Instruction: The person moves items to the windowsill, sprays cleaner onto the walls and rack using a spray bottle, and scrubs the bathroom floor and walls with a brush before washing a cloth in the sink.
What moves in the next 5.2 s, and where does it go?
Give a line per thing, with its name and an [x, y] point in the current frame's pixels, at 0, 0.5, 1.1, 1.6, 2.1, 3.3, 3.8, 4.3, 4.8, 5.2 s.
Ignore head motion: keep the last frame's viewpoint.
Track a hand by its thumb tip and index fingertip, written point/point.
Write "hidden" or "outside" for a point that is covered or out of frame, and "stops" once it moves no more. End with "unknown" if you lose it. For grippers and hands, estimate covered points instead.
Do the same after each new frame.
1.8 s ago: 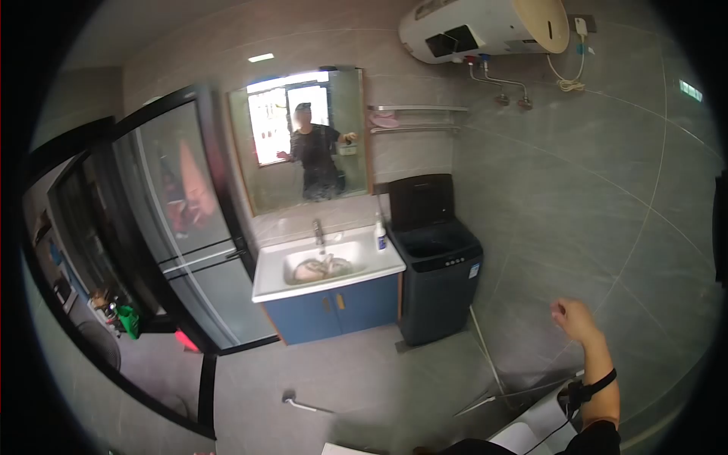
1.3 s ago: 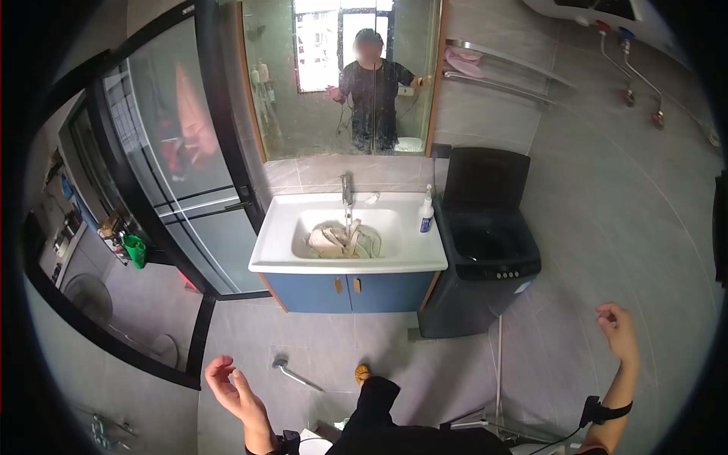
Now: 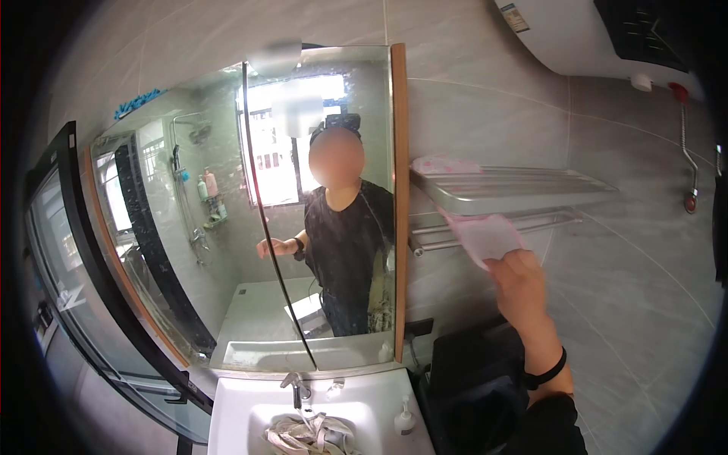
pink patterned mesh laundry bag: [469, 252] [503, 368] outside hidden hidden hidden hidden hidden hidden hidden
white spray bottle with blue label: [404, 420] [404, 420] [404, 420] [404, 420] [404, 420] [404, 420] [404, 420] [404, 420] [404, 420] [415, 396]

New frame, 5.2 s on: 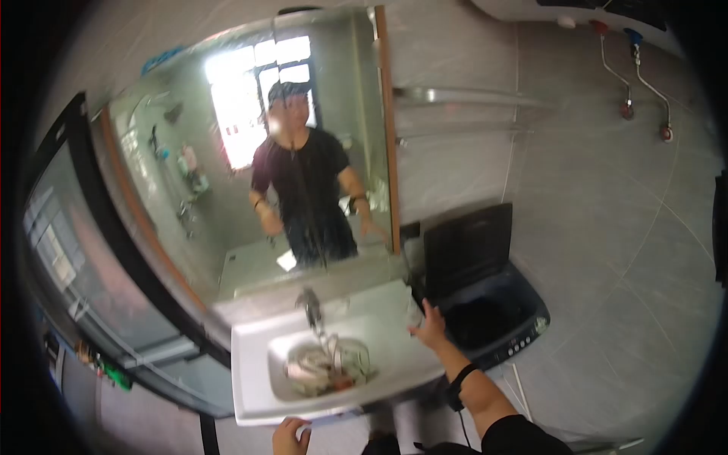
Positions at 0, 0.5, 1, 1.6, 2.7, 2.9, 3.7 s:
white spray bottle with blue label: [414, 314] [413, 320] [390, 324] [346, 354] [474, 280] [470, 260] [526, 193]
black washing machine lid: [468, 248] [468, 248] [472, 240] [492, 295] [484, 308] stops
left hand: [310, 430]/[306, 420] [344, 376]/[342, 363] [408, 346]/[401, 329] [374, 371]/[371, 353] [422, 323]/[425, 312] [354, 348]/[359, 342] [300, 316]/[302, 308]
right hand: [407, 328]/[425, 300] [417, 294]/[422, 291] [427, 256]/[433, 235] [482, 318]/[478, 310] [490, 246]/[490, 235] [480, 228]/[480, 222] [537, 159]/[538, 149]

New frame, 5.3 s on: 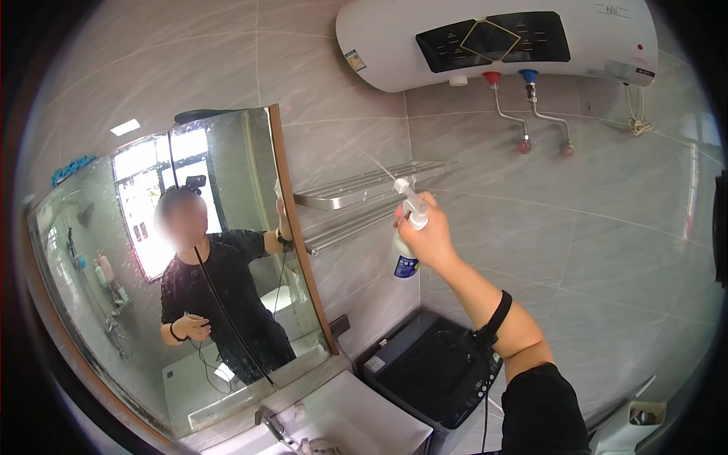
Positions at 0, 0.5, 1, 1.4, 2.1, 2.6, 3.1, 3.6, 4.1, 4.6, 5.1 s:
white spray bottle with blue label: hidden hidden hidden [586, 318] [575, 353] [597, 406] [592, 444] outside [570, 438] [570, 439] outside

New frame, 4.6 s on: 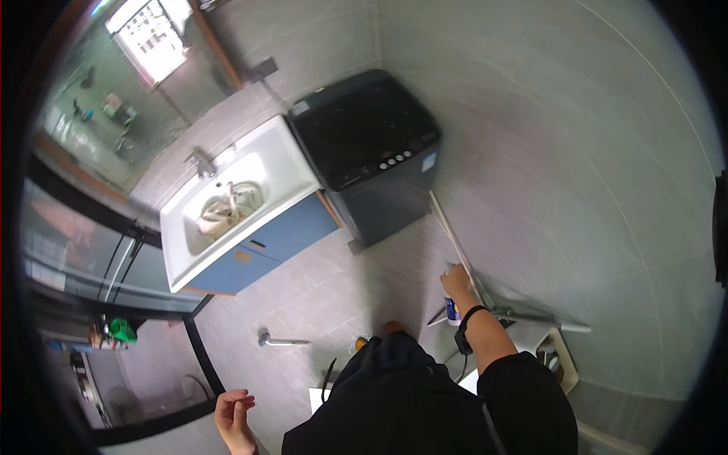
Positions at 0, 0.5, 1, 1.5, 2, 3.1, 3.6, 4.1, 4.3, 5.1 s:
white spray bottle with blue label: [452, 303] [410, 299] [372, 315] outside outside hidden hidden hidden hidden hidden
left hand: [240, 399]/[242, 396] [257, 438]/[258, 433] outside outside outside unknown
right hand: [442, 277]/[448, 268] [398, 290]/[396, 283] [360, 309]/[350, 303] outside outside unknown

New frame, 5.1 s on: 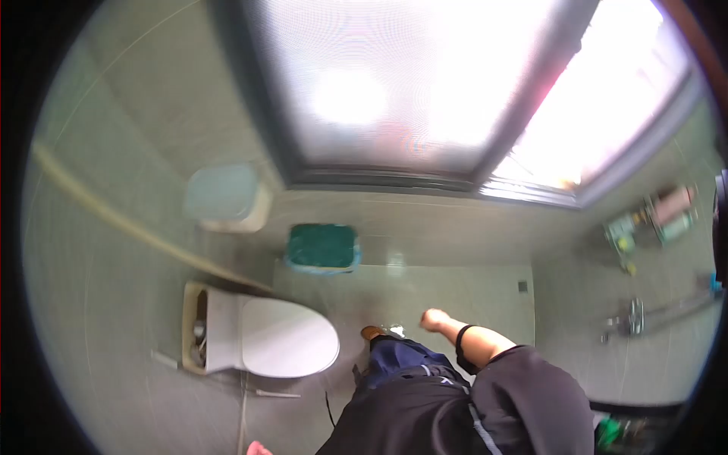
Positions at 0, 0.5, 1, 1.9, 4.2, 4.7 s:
left hand: [266, 447]/[257, 443] [335, 382]/[333, 378] [425, 340]/[422, 336] [537, 337]/[533, 334] unknown
right hand: [419, 325]/[424, 324] [451, 390]/[455, 389] [477, 421]/[474, 419] [480, 426]/[476, 424] unknown

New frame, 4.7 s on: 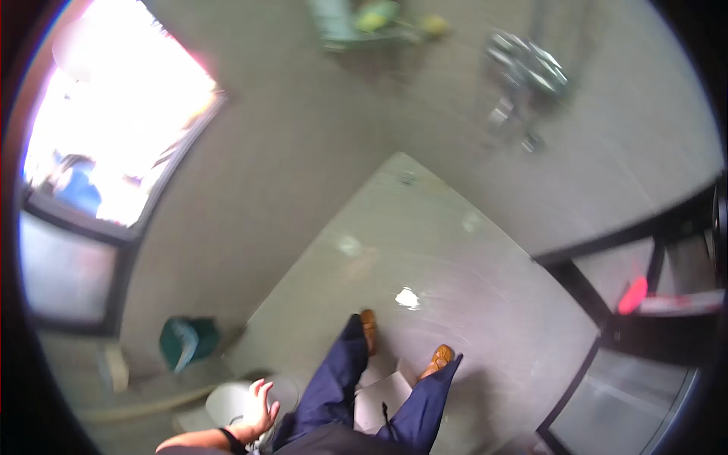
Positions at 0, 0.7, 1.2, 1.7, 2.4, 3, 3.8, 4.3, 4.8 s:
white long-handled scrub brush: hidden [482, 283] [169, 393] [191, 390] [216, 401] [249, 396] [285, 354] [297, 314] [290, 310]
right hand: [500, 436]/[500, 440] [447, 360]/[464, 332] [143, 426]/[135, 415] [171, 426]/[162, 417] [177, 445]/[173, 435] [202, 414]/[205, 413] [240, 397]/[244, 393] [245, 344]/[248, 337] [265, 334]/[262, 334]

